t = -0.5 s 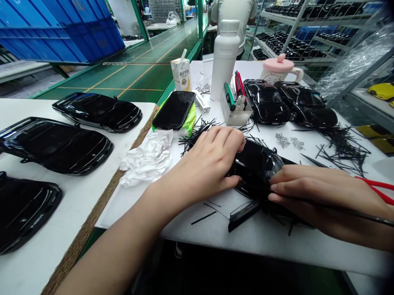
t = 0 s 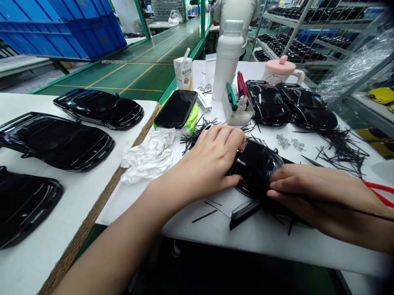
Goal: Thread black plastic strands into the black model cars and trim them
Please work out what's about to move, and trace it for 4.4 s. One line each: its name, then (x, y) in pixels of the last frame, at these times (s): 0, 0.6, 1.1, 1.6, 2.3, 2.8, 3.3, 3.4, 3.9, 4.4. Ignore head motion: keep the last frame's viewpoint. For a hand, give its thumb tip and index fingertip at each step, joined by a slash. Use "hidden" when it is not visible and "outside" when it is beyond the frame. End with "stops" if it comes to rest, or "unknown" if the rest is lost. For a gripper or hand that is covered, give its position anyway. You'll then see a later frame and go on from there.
long black tweezers: (339, 206) (328, 183) (293, 164) (344, 171) (337, 184) (318, 178) (329, 179) (343, 179) (341, 184) (335, 178)
left hand: (235, 173)/(240, 157) (229, 177)/(230, 148) (230, 176)/(229, 149) (231, 178)/(228, 151) (230, 177)/(228, 148) (229, 175)/(228, 146) (233, 178)/(227, 150) (233, 177)/(228, 150) (231, 177)/(229, 150) (231, 177)/(232, 146)
right hand: (273, 196)/(277, 204) (259, 183)/(260, 192) (255, 178)/(266, 187) (270, 178)/(283, 192) (264, 186)/(275, 196) (256, 182)/(268, 193) (264, 181)/(276, 195) (273, 181)/(285, 196) (268, 189)/(281, 201) (259, 185)/(273, 197)

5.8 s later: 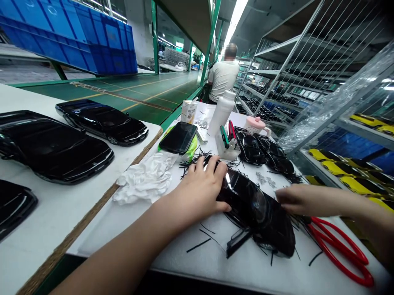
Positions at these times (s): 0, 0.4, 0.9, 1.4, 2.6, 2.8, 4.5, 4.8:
thin metal needle tool: hidden (232, 139) (270, 145) (258, 198) (248, 205) (278, 182) hidden hidden
left hand: (228, 209)/(222, 180) (232, 212)/(224, 175) (227, 213)/(227, 170) (225, 212)/(229, 166) (225, 242)/(238, 174) (226, 256)/(238, 176) (243, 222)/(220, 176) unknown
right hand: (272, 200)/(288, 196) (230, 135)/(231, 135) (278, 130)/(286, 142) (263, 193)/(272, 203) (257, 201)/(261, 210) (286, 176)/(290, 182) (272, 228)/(260, 216) (266, 228)/(269, 243)

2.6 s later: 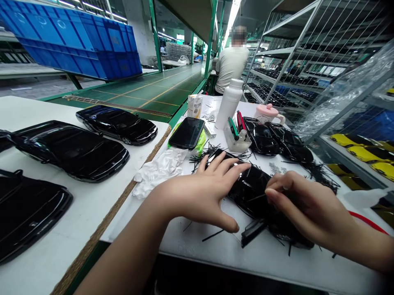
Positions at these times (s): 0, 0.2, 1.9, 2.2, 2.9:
black model car: (256, 193) (263, 198) (259, 197) (259, 201) (258, 207)
thin metal needle tool: (261, 196) (294, 172) hidden hidden hidden
left hand: (238, 232)/(249, 165) (240, 245)/(250, 167) (257, 213)/(231, 169) unknown
right hand: (271, 192)/(275, 201) (303, 165)/(308, 172) (288, 219)/(275, 207) (281, 219)/(285, 233) (298, 233)/(295, 257)

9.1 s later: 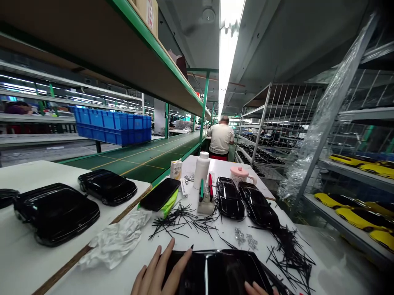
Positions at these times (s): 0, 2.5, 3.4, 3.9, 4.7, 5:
black model car: hidden outside outside outside (256, 288) (250, 281)

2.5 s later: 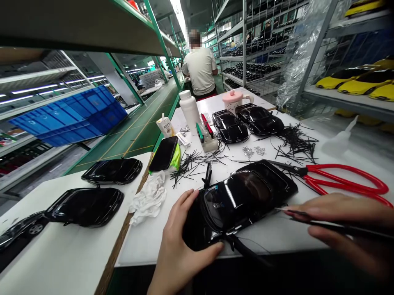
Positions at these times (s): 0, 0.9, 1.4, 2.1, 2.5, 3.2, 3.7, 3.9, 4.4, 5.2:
black model car: (237, 201) (246, 208) (246, 202) (268, 183) (261, 179) (242, 175) (236, 177) (238, 184) stops
long black tweezers: hidden (390, 251) (370, 221) (393, 253) outside hidden hidden hidden hidden hidden
short black plastic strand: hidden hidden (284, 213) (280, 221) hidden hidden hidden (265, 175) (263, 169) (268, 172)
left hand: (212, 237)/(195, 193) (244, 232)/(215, 192) (239, 229)/(214, 193) (265, 202)/(293, 188) (270, 197)/(282, 182) (268, 201)/(286, 171) (273, 200)/(280, 167) (268, 181)/(258, 151) (264, 171)/(250, 141) (267, 173)/(257, 145)

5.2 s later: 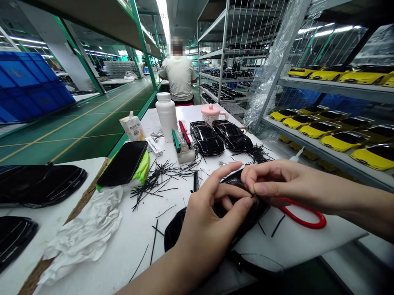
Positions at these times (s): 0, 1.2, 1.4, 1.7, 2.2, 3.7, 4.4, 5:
short black plastic strand: (253, 197) (256, 201) (256, 201) (257, 201) (256, 201) (254, 197) (250, 212) (255, 221)
left hand: (252, 199)/(242, 166) (255, 202)/(245, 168) (257, 203)/(246, 167) (256, 202)/(246, 168) (255, 202)/(245, 168) (253, 200)/(244, 174) (248, 216)/(244, 217) (250, 221)/(251, 224)
right hand: (250, 188)/(255, 199) (252, 196)/(259, 205) (253, 197)/(259, 206) (253, 193)/(259, 202) (253, 194)/(259, 203) (252, 195)/(257, 199) (274, 210)/(278, 217) (298, 210)/(305, 218)

